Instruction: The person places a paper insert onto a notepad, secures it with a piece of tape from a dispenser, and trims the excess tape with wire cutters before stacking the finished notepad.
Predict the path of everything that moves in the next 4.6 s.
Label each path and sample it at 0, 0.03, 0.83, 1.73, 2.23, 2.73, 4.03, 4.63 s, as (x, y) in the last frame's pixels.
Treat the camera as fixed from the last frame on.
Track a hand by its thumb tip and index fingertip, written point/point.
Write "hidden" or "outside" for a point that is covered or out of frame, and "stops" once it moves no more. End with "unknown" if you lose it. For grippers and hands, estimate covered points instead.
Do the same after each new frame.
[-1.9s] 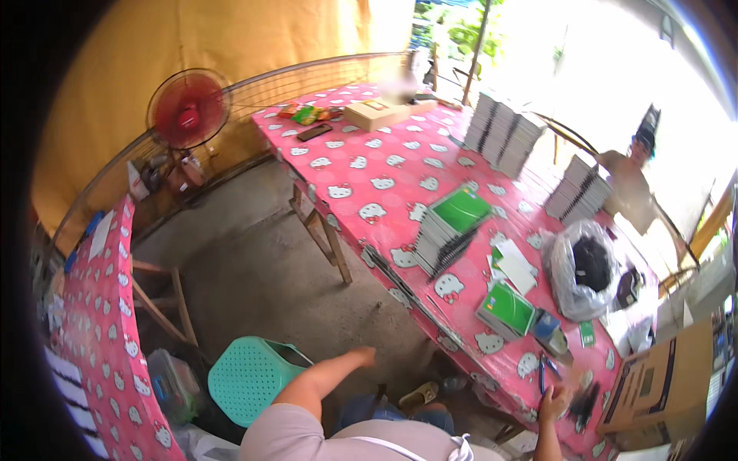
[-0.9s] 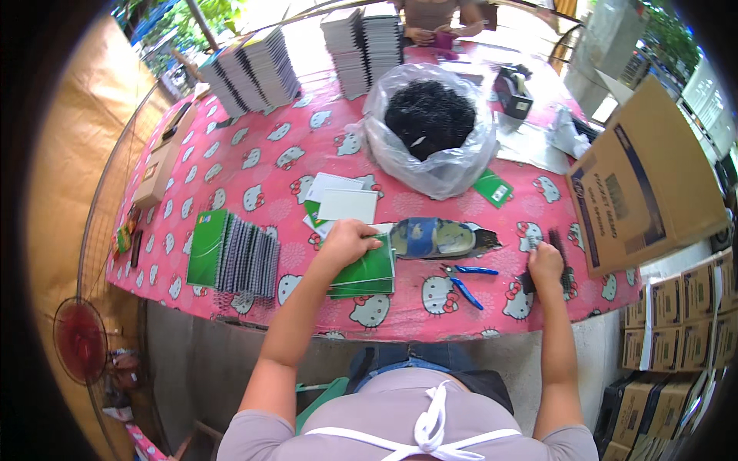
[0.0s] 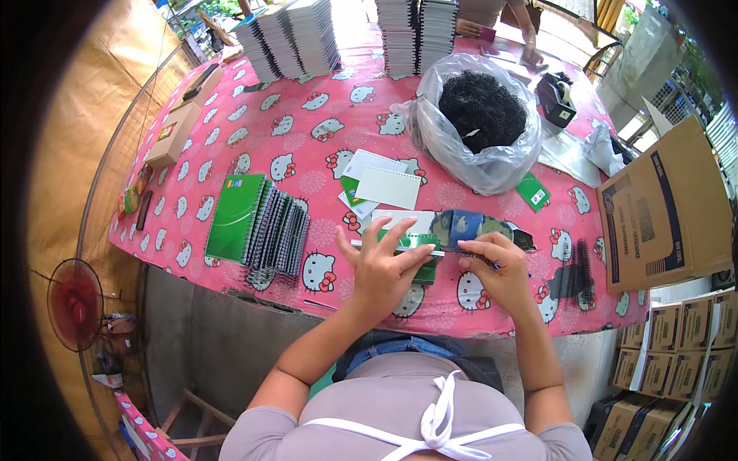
blue camouflage slipper: (470, 227) (470, 227) (470, 227) (474, 234) (456, 217) (454, 212) (474, 191) (440, 221)
green notepad: (401, 247) (401, 246) (407, 250) (414, 252) (408, 245) (410, 247) (413, 257) (408, 252)
black spiral coil: (467, 254) (465, 254) (448, 259) (448, 265) (441, 246) (430, 247) (442, 265) (423, 256)
left hand: (425, 259)/(429, 247) (425, 259)/(428, 248) (421, 264)/(419, 251) (424, 262)/(414, 240) (412, 253)/(403, 238) (414, 255)/(405, 239) (416, 265)/(408, 249) (394, 252)/(388, 229)
right hand: (466, 263)/(461, 239) (464, 259)/(459, 239) (451, 258)/(456, 238) (467, 241)/(469, 207) (476, 223)/(477, 201) (439, 251)/(444, 238) (475, 222)/(488, 212) (451, 240)/(459, 220)

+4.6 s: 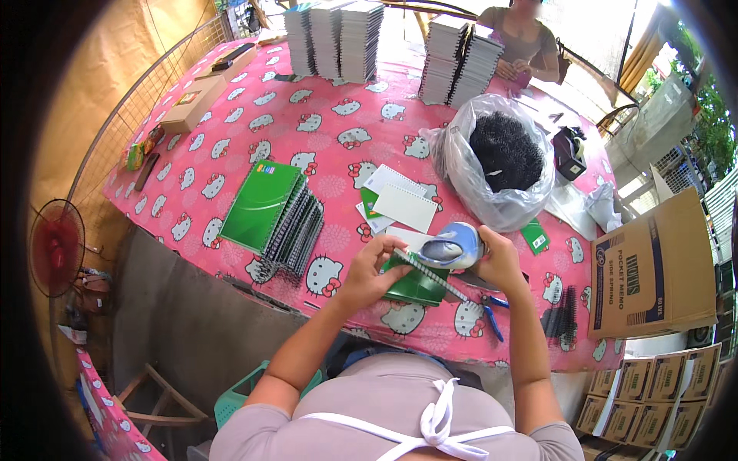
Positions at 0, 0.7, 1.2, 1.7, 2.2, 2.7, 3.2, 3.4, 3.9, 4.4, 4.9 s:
blue camouflage slipper: (452, 248) (480, 246) stops
green notepad: (420, 272) (437, 271) (502, 315) (418, 345) (336, 349) (245, 209) (253, 202) stops
green notepad with white sheets: (397, 202) (397, 202) (397, 202) (397, 202) (397, 202) (397, 202) (397, 202) (398, 197) (399, 199) (402, 194) (395, 184)
black spiral coil: (436, 278) hidden hidden hidden (304, 334) (225, 197) (231, 193) stops
left hand: (406, 270)/(405, 247) (406, 254)/(409, 238) (500, 307)/(508, 294) (420, 310)/(424, 303) (350, 330)/(335, 320) (219, 222)/(218, 208) (186, 242)/(189, 228) (328, 237)/(328, 211) (376, 212)/(356, 199) (381, 197)/(365, 186) (361, 191)/(355, 179)
right hand: (461, 267)/(471, 250) (457, 274)/(461, 263) (497, 302)/(508, 302) (441, 312)/(437, 305) (358, 341)/(355, 318) (243, 229)/(252, 208) (368, 178)/(380, 159) (411, 210)/(427, 186) (403, 198)/(420, 183) (411, 192)/(423, 184) (415, 180)/(418, 170)

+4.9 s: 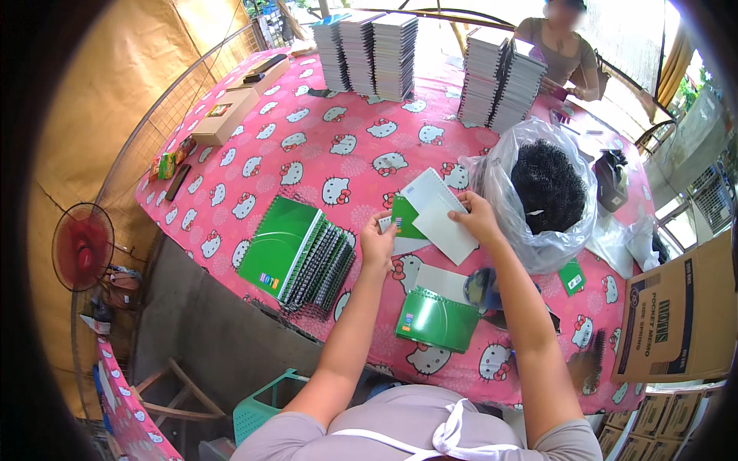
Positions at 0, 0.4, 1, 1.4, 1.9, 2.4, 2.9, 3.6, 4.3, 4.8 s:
green notepad with white sheets: (429, 217) (429, 231) (426, 249) (426, 239) (447, 268) (439, 321) stops
black spiral coil: hidden hidden hidden hidden hidden hidden (578, 344) (499, 336) (484, 333) (477, 335)
left hand: (394, 223)/(388, 210) (399, 229)/(399, 219) (403, 246)/(401, 227) (402, 244)/(402, 219) (424, 269)/(418, 254) (458, 338)/(459, 332) (460, 334)/(462, 325) stops
right hand: (450, 213)/(454, 202) (461, 211)/(445, 200) (432, 241)/(423, 227) (453, 247)/(455, 223) (454, 281)/(463, 268) (498, 331)/(510, 321) (565, 343)/(569, 328) (490, 340)/(492, 329) (481, 340)/(487, 328) (473, 336)/(482, 331)

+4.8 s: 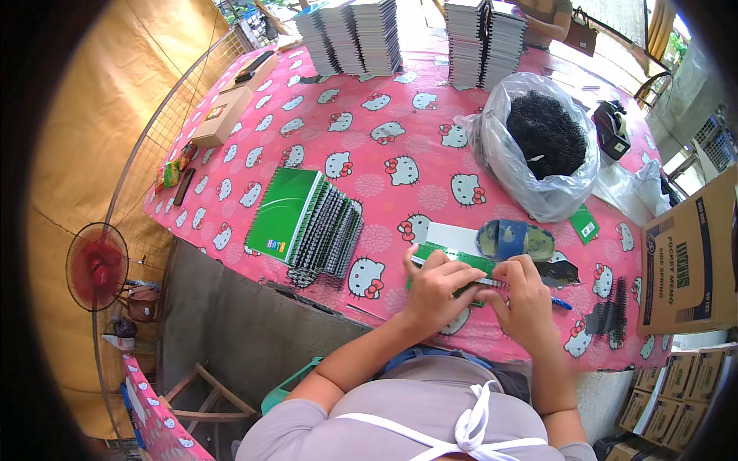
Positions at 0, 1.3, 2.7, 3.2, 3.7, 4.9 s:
blue camouflage slipper: (515, 241) (536, 249) (536, 267) stops
blue-handled wire cutters: (559, 303) (559, 303) (541, 303) (488, 329) (524, 320) (522, 330)
green notepad with white sheets: (458, 271) (454, 271) (475, 264) (460, 269) (461, 267) (281, 213)
black spiral coil: (495, 284) (495, 288) (485, 265) (480, 283) (475, 272) hidden
left hand: (479, 288)/(480, 275) (450, 275)/(447, 253) (462, 279)/(454, 265) (460, 312)/(459, 300) (454, 298)/(456, 287) (450, 260)/(454, 235)
right hand: (490, 285)/(499, 279) (518, 264)/(525, 242) (535, 313)/(553, 293) (478, 338)/(492, 315) (509, 324)/(520, 301) (516, 277)/(541, 250)

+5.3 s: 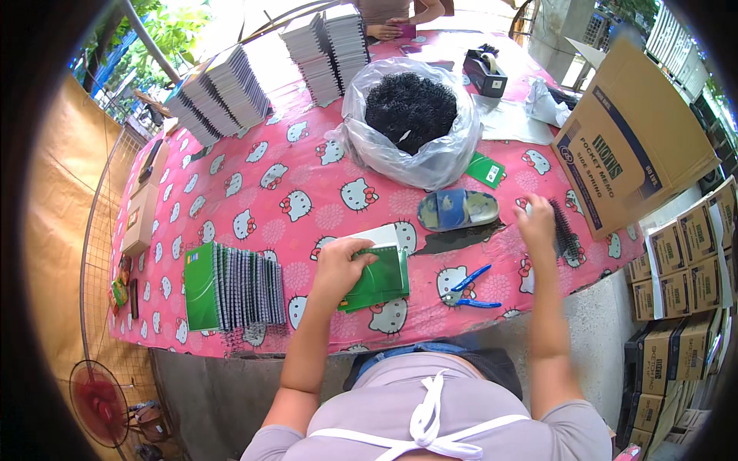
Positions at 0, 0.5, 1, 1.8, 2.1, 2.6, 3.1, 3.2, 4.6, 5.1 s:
blue camouflage slipper: (458, 210) (458, 210) (458, 210) (459, 205) (478, 230) (406, 235) (380, 232) (383, 239) (468, 223) (468, 223)
blue-handled wire cutters: (468, 293) (468, 293) (468, 293) (468, 293) (468, 293) (468, 293) (468, 293) (468, 293) (411, 316) (465, 294)
green notepad: (376, 272) (377, 271) (377, 272) (390, 275) (391, 273) (379, 268) (379, 264) (378, 266) (376, 266) (210, 282)
black spiral coil: (551, 224) (432, 265) (432, 266) (434, 277) (424, 276) (409, 266) (398, 262) (396, 266) (388, 269) (183, 282)
left hand: (375, 259)/(372, 244) (392, 276)/(385, 268) (395, 276)/(385, 268) (403, 283)/(389, 270) (405, 277)/(389, 260) (382, 271)/(367, 254) (357, 270)/(348, 252) (356, 270)/(349, 256) (377, 296)/(373, 289) (184, 311)/(186, 315)
right hand: (515, 212)/(527, 197) (435, 270)/(426, 253) (425, 272)/(421, 264) (474, 220)/(479, 198) (449, 247)/(446, 225) (418, 244)/(413, 222) (411, 242)/(397, 222) (408, 246)/(396, 225) (410, 303)/(405, 308) (487, 254)/(502, 235)

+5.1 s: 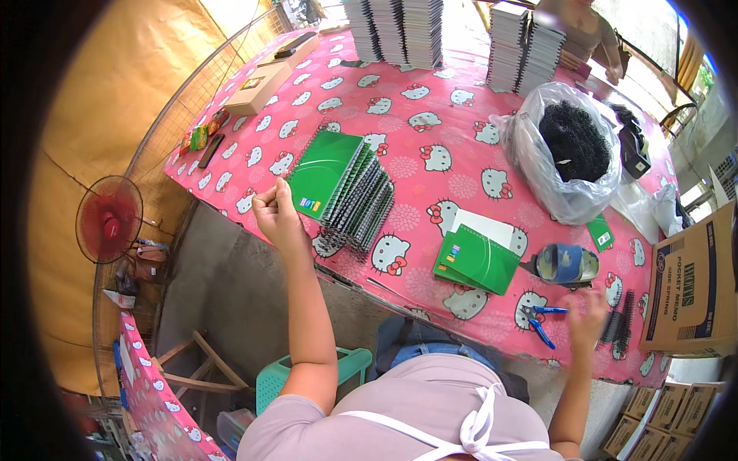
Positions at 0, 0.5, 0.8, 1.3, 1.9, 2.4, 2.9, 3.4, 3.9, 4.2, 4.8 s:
blue camouflage slipper: (567, 264) (567, 264) (567, 264) (567, 264) (567, 264) (567, 264) (567, 264) (574, 246) (561, 257) (546, 248) (525, 233)
green notepad: (479, 258) (479, 258) (485, 266) (497, 258) (493, 258) (490, 258) (491, 260) (503, 270) (501, 266) (487, 255) (486, 257)
black spiral coil: (302, 156) (332, 154) hidden hidden hidden hidden hidden hidden hidden hidden hidden
black spiral coil: (624, 322) (629, 307) (630, 304) (543, 272) (539, 276) (525, 273) (523, 271) (536, 287) (526, 284) (525, 279) (510, 268)
left hand: (279, 183)/(278, 188) (457, 255)/(460, 209) (496, 251)/(497, 243) (493, 265)/(496, 254) (492, 268)/(494, 253) (489, 270)/(489, 256) (491, 271)/(489, 261) (503, 279)/(502, 264) (501, 272)/(501, 253) (479, 254)/(480, 234) (472, 248)/(476, 228)
right hand: (565, 301)/(584, 293) (617, 314)/(623, 314) (617, 309)/(623, 302) (533, 282)/(535, 267) (517, 278)/(520, 271) (504, 280)/(517, 270) (510, 269)/(517, 266) (577, 270)/(589, 257) (552, 273)/(559, 258) (534, 261)/(542, 241) (521, 255)/(524, 235)

